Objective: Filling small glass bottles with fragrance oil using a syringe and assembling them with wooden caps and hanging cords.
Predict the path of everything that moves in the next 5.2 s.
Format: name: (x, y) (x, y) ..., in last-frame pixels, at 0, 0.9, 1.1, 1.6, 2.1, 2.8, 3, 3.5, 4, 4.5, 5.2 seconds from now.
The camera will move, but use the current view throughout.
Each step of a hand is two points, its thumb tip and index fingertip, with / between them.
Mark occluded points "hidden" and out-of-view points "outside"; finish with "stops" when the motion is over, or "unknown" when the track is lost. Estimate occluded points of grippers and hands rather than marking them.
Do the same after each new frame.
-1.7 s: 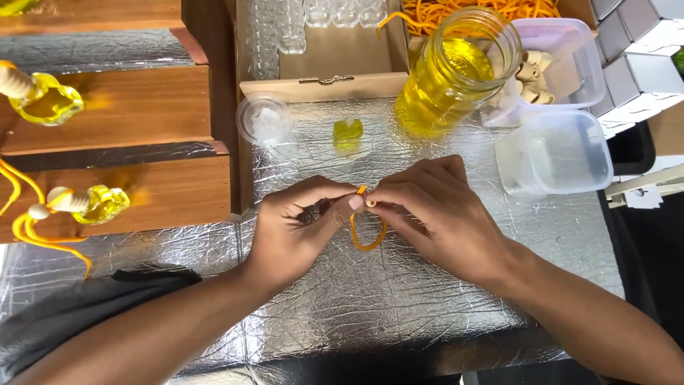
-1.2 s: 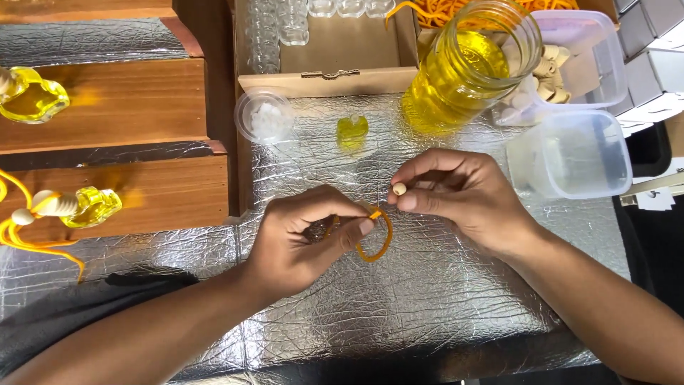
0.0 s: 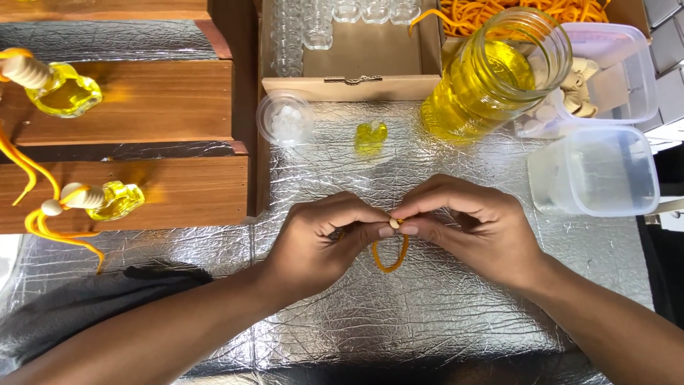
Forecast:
orange hanging cord: (390, 251) (389, 252) (388, 252) (402, 211) (394, 202) (412, 203) (408, 195) (418, 191) (406, 193) (419, 185) (430, 179)
left hand: (390, 234)/(393, 224) (388, 238)/(397, 216) (389, 240)/(394, 220) (388, 236)/(394, 217) (384, 222)/(387, 204) (391, 234)/(395, 217) (385, 229)/(389, 211) (389, 233)/(392, 215) stops
right hand: (405, 230)/(396, 211) (405, 227)/(399, 216) (403, 228)/(398, 217) (438, 191)/(432, 177) (406, 213)/(395, 188) (428, 194)/(421, 183) (399, 220)/(391, 192) (416, 204)/(411, 188) (399, 215)/(393, 209) (435, 187)/(425, 176) (418, 199)/(409, 190)

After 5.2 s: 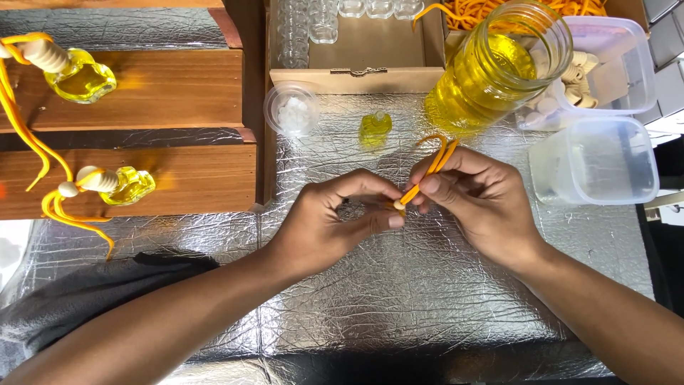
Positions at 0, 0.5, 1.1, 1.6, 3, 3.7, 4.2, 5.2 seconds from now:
orange hanging cord: (435, 166) (442, 156) (450, 157) (453, 160) (412, 167) (417, 168) (423, 166) (416, 170)
small wooden bead: (399, 204) (409, 197) (415, 197) (414, 201) (402, 196) (408, 199) (412, 199) hidden
left hand: (401, 227)/(403, 199) (399, 228)/(386, 153) (401, 225)/(399, 179) (403, 236)/(411, 204) (404, 220)/(406, 199) (410, 230)/(405, 205) (408, 228)/(413, 190) (410, 224)/(401, 188)
right hand: (423, 186)/(414, 177) (431, 173)/(423, 169) (433, 172)/(432, 168) (432, 179)/(431, 170) (408, 197)/(403, 187) (411, 194)/(412, 192) (417, 191)/(427, 200) (411, 203)/(411, 197)

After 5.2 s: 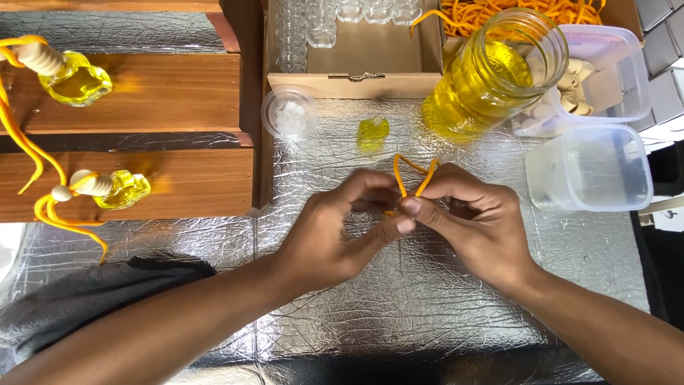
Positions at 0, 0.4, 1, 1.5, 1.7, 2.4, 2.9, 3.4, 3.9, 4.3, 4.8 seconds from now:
small glass bottle of yellow oil: (372, 136) (372, 136) (372, 136) (372, 136) (372, 136) (372, 136) (372, 136) (376, 135) (392, 168) (397, 190) (401, 199)
orange hanging cord: (414, 176) (417, 176) (416, 176) (420, 175) (416, 176) (415, 168) (439, 138) (425, 137) (445, 132) (450, 131) (434, 132)
small wooden bead: hidden hidden (401, 219) (401, 209) (401, 206) (401, 193) (436, 156) (442, 154) (448, 151) (444, 146) (429, 151)
ribbed wooden cap: (389, 216) (389, 220) (389, 225) (390, 217) (390, 214) (390, 203) (423, 170) (439, 160) (439, 168) (436, 162) (421, 166)
left hand: (408, 231)/(399, 194) (406, 225)/(408, 219) (405, 241)/(404, 193) (404, 224)/(409, 214) (404, 224)/(396, 235) (393, 220)/(373, 183) (386, 173)/(363, 128) (383, 168)/(387, 144) (379, 181)/(377, 183) (399, 207)/(385, 172) (400, 219)/(391, 177)
right hand: (409, 209)/(409, 203) (412, 205)/(412, 204) (405, 207)/(410, 206) (411, 206)/(418, 200) (409, 205)/(414, 203) (415, 197)/(405, 184) (436, 181)/(424, 167) (455, 160)/(425, 148) (457, 172)/(450, 150) (452, 165)/(444, 152) (433, 169)/(428, 158)

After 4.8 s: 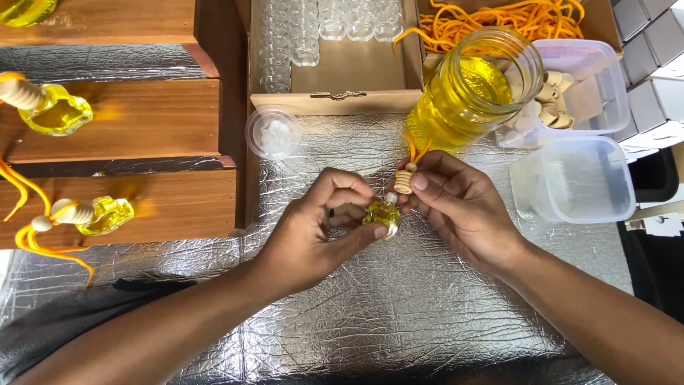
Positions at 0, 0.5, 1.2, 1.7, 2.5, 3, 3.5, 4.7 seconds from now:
orange hanging cord: (415, 149) (406, 154) (423, 169) (417, 172) (411, 167) (415, 164) (417, 164) (426, 163)
small wooden bead: (410, 167) (403, 178) (407, 192) (403, 194) (398, 188) (401, 184) (403, 183) (406, 181)
ribbed wooden cap: (403, 182) (394, 192) (394, 199) (392, 203) (391, 201) (393, 197) stops
left hand: (382, 237)/(372, 195) (379, 231)/(360, 209) (378, 228)/(358, 205) (377, 233)/(370, 181) (378, 232)/(368, 183) (384, 239)/(368, 182) (382, 234)/(381, 210) (380, 238)/(376, 216)
right hand: (415, 185)/(411, 174) (403, 199)/(388, 176) (397, 216)/(395, 184) (392, 224)/(395, 185) (399, 216)/(389, 187) (395, 205)/(395, 185) (392, 212)/(399, 184) (403, 204)/(386, 187)

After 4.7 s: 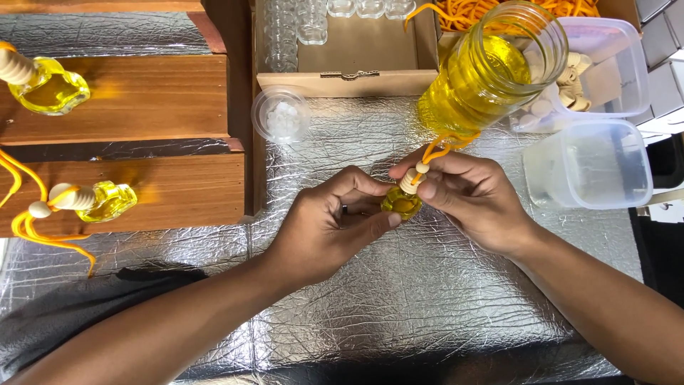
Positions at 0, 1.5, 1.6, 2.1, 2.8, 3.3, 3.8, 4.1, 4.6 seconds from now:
small glass bottle of yellow oil: (401, 202) (390, 207) (394, 206) (393, 214) (384, 207) (384, 206) (396, 203) (392, 206) (390, 207)
small wooden bead: (422, 167) (418, 173) (418, 170) (412, 179) (414, 182) (408, 178) (415, 165) (410, 170) (411, 177)
ribbed wooden cap: (411, 181) (407, 186) (408, 184) (404, 193) (403, 191) (398, 190) (406, 181) (403, 186) (402, 192)
left hand: (397, 226)/(394, 203) (403, 234)/(390, 209) (392, 217)/(387, 210) (399, 241)/(383, 192) (399, 228)/(387, 211) (396, 225)/(388, 208) (388, 223)/(384, 195) (396, 239)/(388, 190) (403, 231)/(384, 201)
right hand: (420, 191)/(400, 174) (405, 202)/(402, 178) (407, 199)/(401, 178) (405, 207)/(394, 186) (402, 207)/(400, 187) (403, 205)/(395, 182) (416, 191)/(395, 174) (412, 196)/(394, 185) (410, 199)/(387, 188)

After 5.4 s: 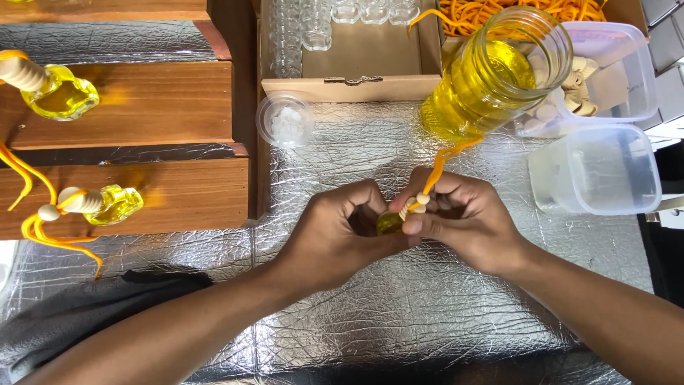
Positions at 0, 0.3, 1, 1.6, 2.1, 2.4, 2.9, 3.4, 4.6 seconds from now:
small glass bottle of yellow oil: (389, 222) (386, 217) (391, 217) (403, 203) (392, 209) (399, 199) (403, 202) (392, 189) (383, 161)
orange hanging cord: (441, 159) (437, 153) (441, 157) (455, 143) (451, 154) (450, 162) (449, 139) (434, 127) (424, 110)
small wooden bead: (422, 198) (414, 189) (414, 187) (420, 162) (412, 175) (415, 179) (409, 164) (393, 148) (392, 133)
ribbed wooden cap: (411, 210) (405, 201) (405, 201) (412, 178) (403, 188) (410, 185) (406, 178) (393, 163) (390, 145)
left hand: (415, 240)/(384, 237) (411, 233)/(377, 233) (411, 238)/(382, 228) (369, 185)/(377, 193) (385, 198)/(373, 174) (393, 211)/(382, 167) (397, 221)/(375, 163) (389, 210)/(368, 166) (412, 294)/(441, 267)
right hand: (403, 226)/(394, 206) (399, 216)/(395, 199) (408, 211)/(390, 199) (418, 186)/(395, 178) (410, 198)/(389, 185) (403, 201)/(409, 181) (412, 177)/(413, 182) (411, 188)/(398, 183) (393, 168)/(393, 145)

